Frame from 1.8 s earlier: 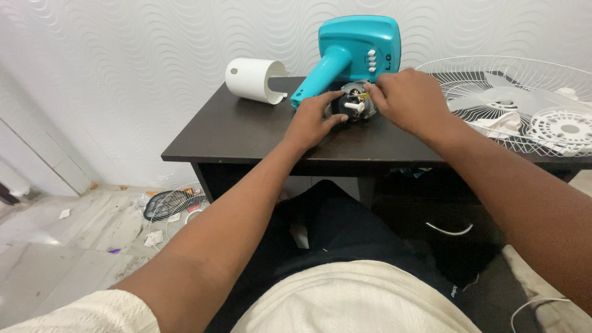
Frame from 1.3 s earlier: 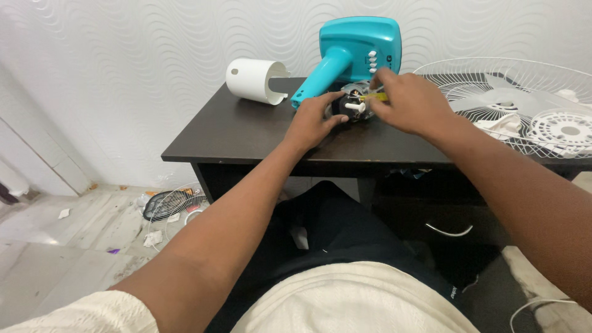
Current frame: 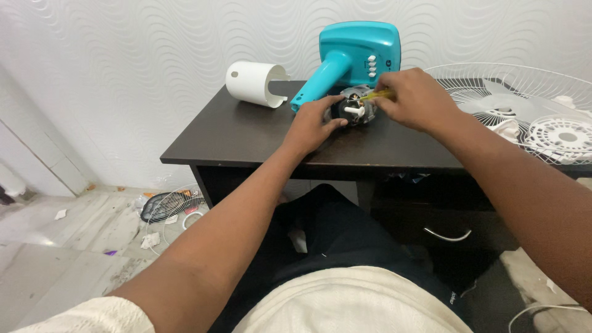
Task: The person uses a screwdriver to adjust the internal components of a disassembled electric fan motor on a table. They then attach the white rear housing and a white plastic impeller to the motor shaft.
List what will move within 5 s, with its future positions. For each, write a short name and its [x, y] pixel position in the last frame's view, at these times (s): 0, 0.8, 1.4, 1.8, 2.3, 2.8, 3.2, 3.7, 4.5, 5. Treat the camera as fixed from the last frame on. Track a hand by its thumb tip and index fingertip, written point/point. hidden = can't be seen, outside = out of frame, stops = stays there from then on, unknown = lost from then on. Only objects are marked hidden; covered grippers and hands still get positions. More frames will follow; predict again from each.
left hand: [346, 124]/[343, 94] [345, 126]/[340, 99] [348, 122]/[344, 92] [345, 126]/[341, 96] [346, 123]/[336, 97] [343, 134]/[334, 98] [341, 132]/[330, 90] [337, 132]/[325, 86] [340, 131]/[338, 95] [339, 131]/[338, 95]
right hand: [371, 101]/[380, 93] [377, 104]/[380, 91] [372, 97]/[387, 95] [372, 100]/[383, 92] [379, 99]/[388, 93] [384, 105]/[389, 90] [378, 98]/[384, 90] [383, 102]/[389, 98] [371, 96]/[383, 95] [373, 98]/[389, 100]

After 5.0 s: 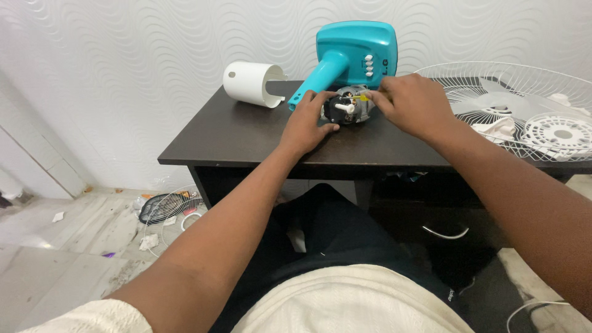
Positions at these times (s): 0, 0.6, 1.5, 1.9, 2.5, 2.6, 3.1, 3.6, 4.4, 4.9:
yellow-handled screwdriver: [367, 97] [367, 96] [374, 94] [387, 98] [380, 113] [379, 115] [384, 103] [384, 90] [371, 95] [370, 96]
right hand: [371, 97]/[388, 99] [370, 93]/[382, 96] [371, 100]/[380, 94] [386, 100]/[390, 99] [381, 110]/[393, 113] [382, 112]/[399, 130] [377, 111]/[377, 101] [381, 97]/[377, 87] [374, 99]/[365, 90] [361, 102]/[366, 94]

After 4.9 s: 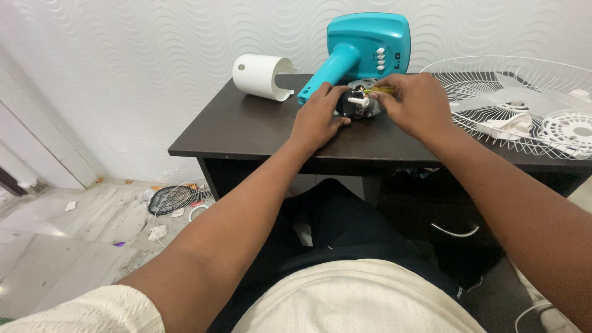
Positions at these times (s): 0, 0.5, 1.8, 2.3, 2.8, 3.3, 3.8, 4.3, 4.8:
yellow-handled screwdriver: [381, 90] [378, 84] [379, 87] [372, 94] [373, 92] [373, 92] [373, 93] [373, 93] [401, 116]
left hand: [350, 124]/[348, 88] [349, 123]/[347, 88] [352, 128]/[342, 90] [349, 112]/[341, 96] stops
right hand: [371, 95]/[376, 87] [376, 89]/[384, 72] [377, 97]/[390, 77] [368, 102]/[382, 96] [370, 100]/[376, 85] [363, 88]/[383, 92] [361, 94]/[382, 96] [370, 102]/[379, 94] [400, 117]/[412, 107]

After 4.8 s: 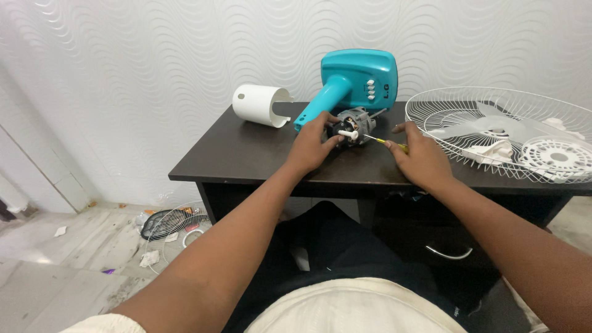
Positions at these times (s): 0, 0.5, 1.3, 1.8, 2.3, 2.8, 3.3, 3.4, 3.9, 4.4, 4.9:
yellow-handled screwdriver: [389, 143] [401, 153] [401, 156] [402, 159] [402, 162] stops
white cylindrical motor housing: [261, 105] [261, 105] [261, 105] [261, 105] [261, 105] [268, 109] [266, 110] [266, 111] [267, 109] [265, 111] [268, 124]
left hand: [342, 139]/[335, 119] [336, 142]/[331, 115] [338, 149]/[324, 116] [334, 148]/[324, 123] [287, 120]/[265, 84] [285, 135]/[271, 92] [284, 135]/[267, 94] [284, 135]/[271, 95] [280, 134]/[280, 92] [259, 134]/[264, 91] [267, 138]/[257, 101]
right hand: [388, 144]/[399, 135] [394, 155]/[397, 139] [385, 160]/[391, 134] [352, 152]/[363, 106] [351, 150]/[358, 108] [354, 148]/[353, 111] [353, 149]/[352, 110] [352, 148]/[354, 107] [351, 149]/[354, 108] [346, 148]/[354, 115] [346, 155]/[353, 116]

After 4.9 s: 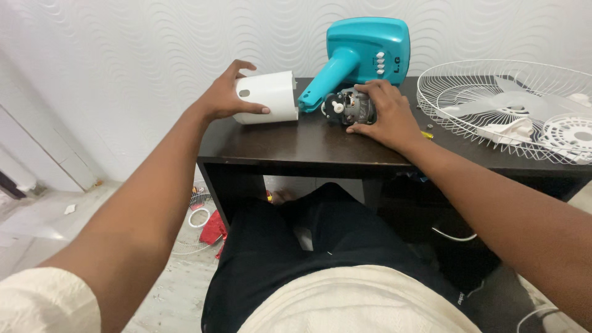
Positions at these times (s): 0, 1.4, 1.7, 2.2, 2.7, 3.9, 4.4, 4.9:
metal fan motor: [351, 107] [344, 110] [341, 88] [347, 95] [346, 113] [356, 101] [358, 104] [358, 106]
white cylindrical motor housing: [265, 98] [276, 111] [274, 106] [274, 107] [279, 109] [309, 110] stops
left hand: [265, 113]/[254, 73] [276, 141]/[256, 89] [274, 137]/[252, 87] [274, 137]/[253, 89] [277, 140]/[258, 89] [302, 135]/[289, 91] [303, 139]/[287, 92] [303, 140]/[289, 92]
right hand: [350, 132]/[358, 88] [346, 133]/[348, 93] [346, 105]/[354, 71] [349, 82]/[344, 78] [335, 108]/[356, 94] [356, 136]/[349, 81] [364, 123]/[353, 65] [371, 129]/[366, 82]

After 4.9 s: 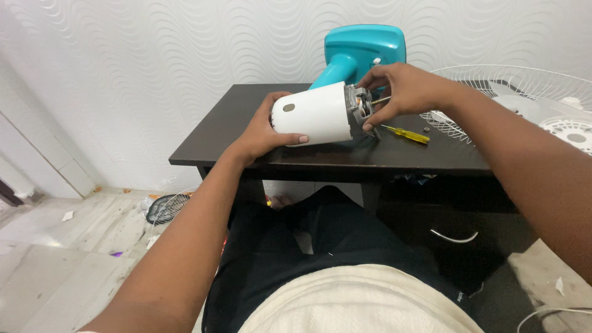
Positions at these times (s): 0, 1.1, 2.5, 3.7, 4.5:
metal fan motor: [358, 109] [356, 128] [349, 117] [357, 117] [357, 117]
white cylindrical motor housing: [311, 115] [307, 123] [260, 93] [272, 89] [265, 94]
left hand: [305, 143]/[291, 96] [300, 154]/[288, 96] [266, 116]/[229, 80] [274, 99]/[262, 80] [384, 144]/[384, 108]
right hand: [371, 131]/[366, 86] [347, 156]/[357, 112] [359, 138]/[358, 97] [418, 100]/[427, 90] [480, 108]/[489, 109]

